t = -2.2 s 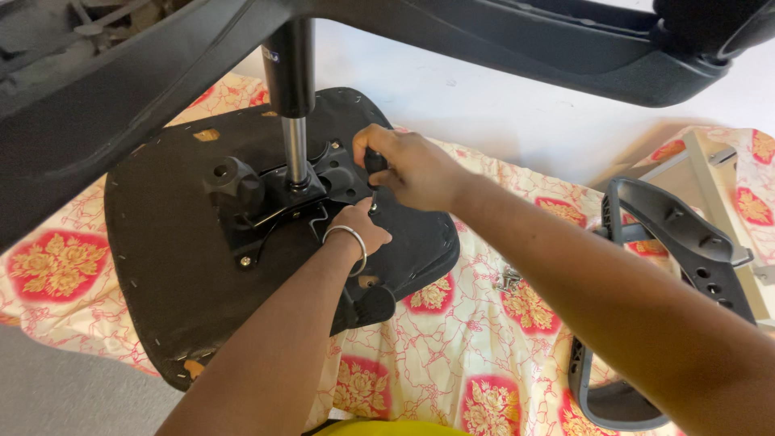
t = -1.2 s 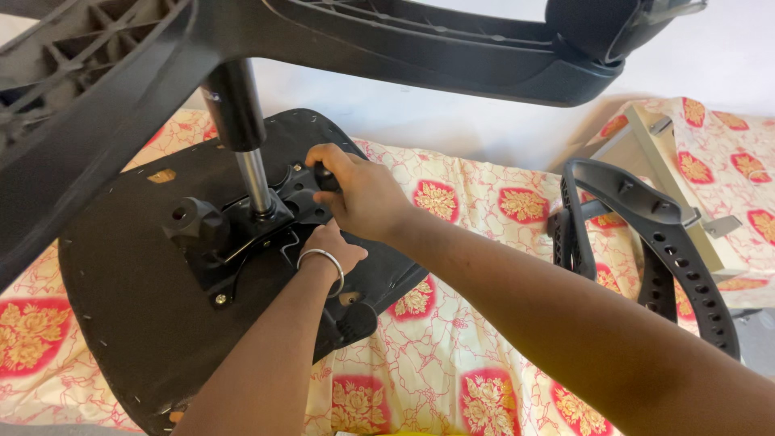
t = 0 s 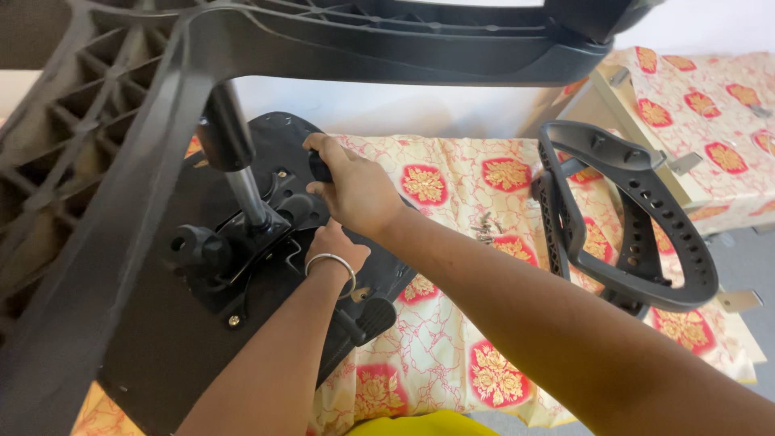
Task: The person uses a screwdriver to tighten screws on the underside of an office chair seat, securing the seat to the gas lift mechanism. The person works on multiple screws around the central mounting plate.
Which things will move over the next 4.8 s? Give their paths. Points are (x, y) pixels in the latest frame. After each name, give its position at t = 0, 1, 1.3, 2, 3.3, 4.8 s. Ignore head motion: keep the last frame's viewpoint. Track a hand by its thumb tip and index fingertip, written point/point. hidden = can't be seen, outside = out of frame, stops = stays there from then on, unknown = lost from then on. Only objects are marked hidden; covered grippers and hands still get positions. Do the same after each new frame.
black-handled screwdriver: (321, 173) (327, 176) (331, 173) (334, 165) (341, 177) (345, 176)
right hand: (311, 189)/(313, 142) (322, 192)/(321, 150) (322, 188)/(325, 147) (326, 179)/(326, 134) (343, 190)/(327, 154) (342, 191)/(337, 154)

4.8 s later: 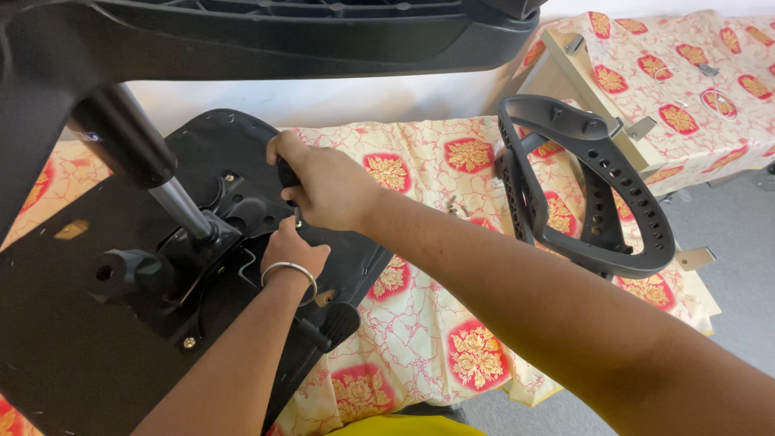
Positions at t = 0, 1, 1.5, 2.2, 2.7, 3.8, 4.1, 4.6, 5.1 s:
black-handled screwdriver: (289, 180) (280, 186) (286, 185) (288, 181) (271, 195) (273, 184) (270, 189) (281, 184) (279, 180)
right hand: (289, 197)/(277, 157) (292, 197)/(258, 170) (310, 184)/(262, 152) (275, 194)/(281, 147) (281, 204)/(245, 181) (258, 180)/(261, 141) (271, 194)/(235, 169) (289, 183)/(251, 147) (278, 189)/(272, 146)

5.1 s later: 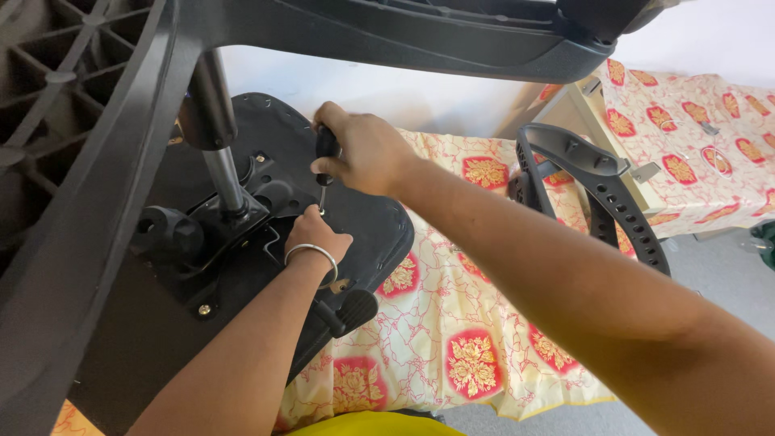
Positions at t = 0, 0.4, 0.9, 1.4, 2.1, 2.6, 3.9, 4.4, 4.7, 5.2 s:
black-handled screwdriver: (325, 161) (326, 164) (327, 164) (324, 169) (326, 171) (336, 168) (334, 166) (329, 172) (338, 170) (336, 171)
right hand: (322, 169)/(323, 128) (319, 164)/(330, 126) (317, 161)/(335, 127) (317, 174)/(326, 133) (319, 164)/(331, 142) (332, 162)/(356, 136) (338, 166)/(310, 140) (330, 184)/(320, 153) (325, 146)/(354, 137) (323, 148)/(341, 140)

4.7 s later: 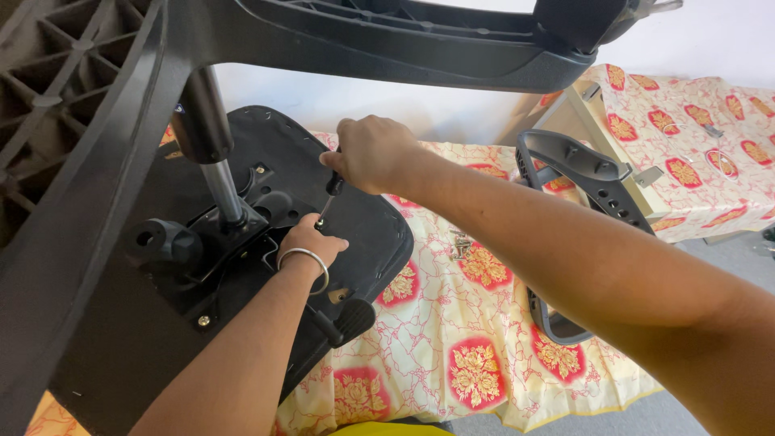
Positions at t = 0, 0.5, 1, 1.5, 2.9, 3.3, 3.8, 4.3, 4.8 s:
black-handled screwdriver: (335, 183) (333, 185) (339, 194) (333, 197) (326, 187) (316, 188) (322, 188) (324, 187) (309, 186)
right hand: (321, 160)/(351, 151) (320, 162)/(338, 154) (333, 180)/(347, 177) (336, 194)/(341, 188) (328, 190)/(308, 164) (310, 192)/(279, 155) (324, 191)/(294, 161) (321, 184)/(335, 154) (303, 190)/(293, 156)

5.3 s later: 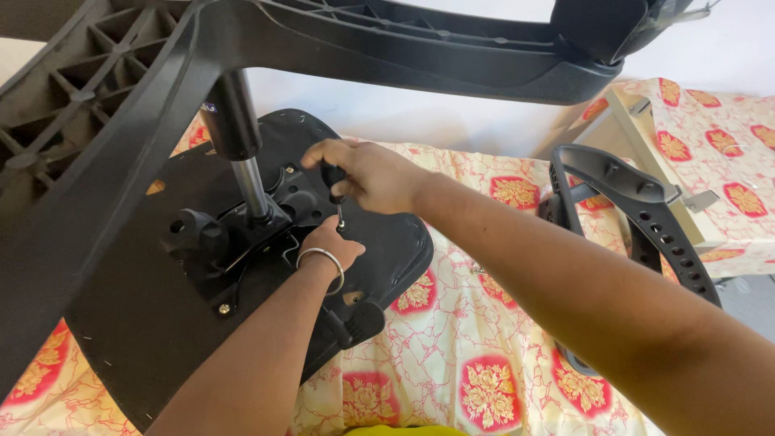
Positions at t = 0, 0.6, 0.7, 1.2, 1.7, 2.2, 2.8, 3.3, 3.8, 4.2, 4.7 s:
right hand: (336, 192)/(304, 161) (338, 180)/(327, 144) (338, 181)/(314, 149) (321, 192)/(318, 149) (316, 181)/(320, 138) (327, 182)/(324, 148) (351, 171)/(348, 138) (329, 188)/(315, 164) (331, 178)/(317, 143) (319, 177)/(344, 144) (323, 171)/(342, 137)

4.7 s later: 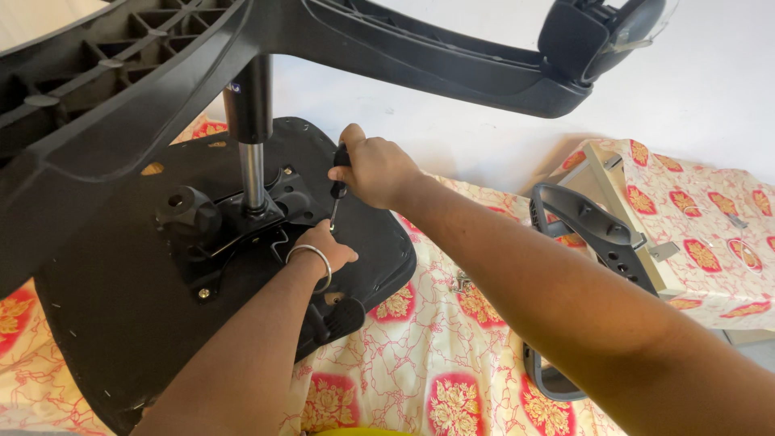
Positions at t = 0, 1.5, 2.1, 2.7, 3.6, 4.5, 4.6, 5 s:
black-handled screwdriver: (339, 180) (348, 185) (349, 194) (353, 202) stops
right hand: (329, 173)/(350, 145) (350, 182)/(361, 157) (350, 198)/(350, 176) (360, 207)/(356, 197) (349, 200)/(353, 196) (360, 201)/(360, 201) (360, 195)/(368, 196) (363, 211)/(352, 208)

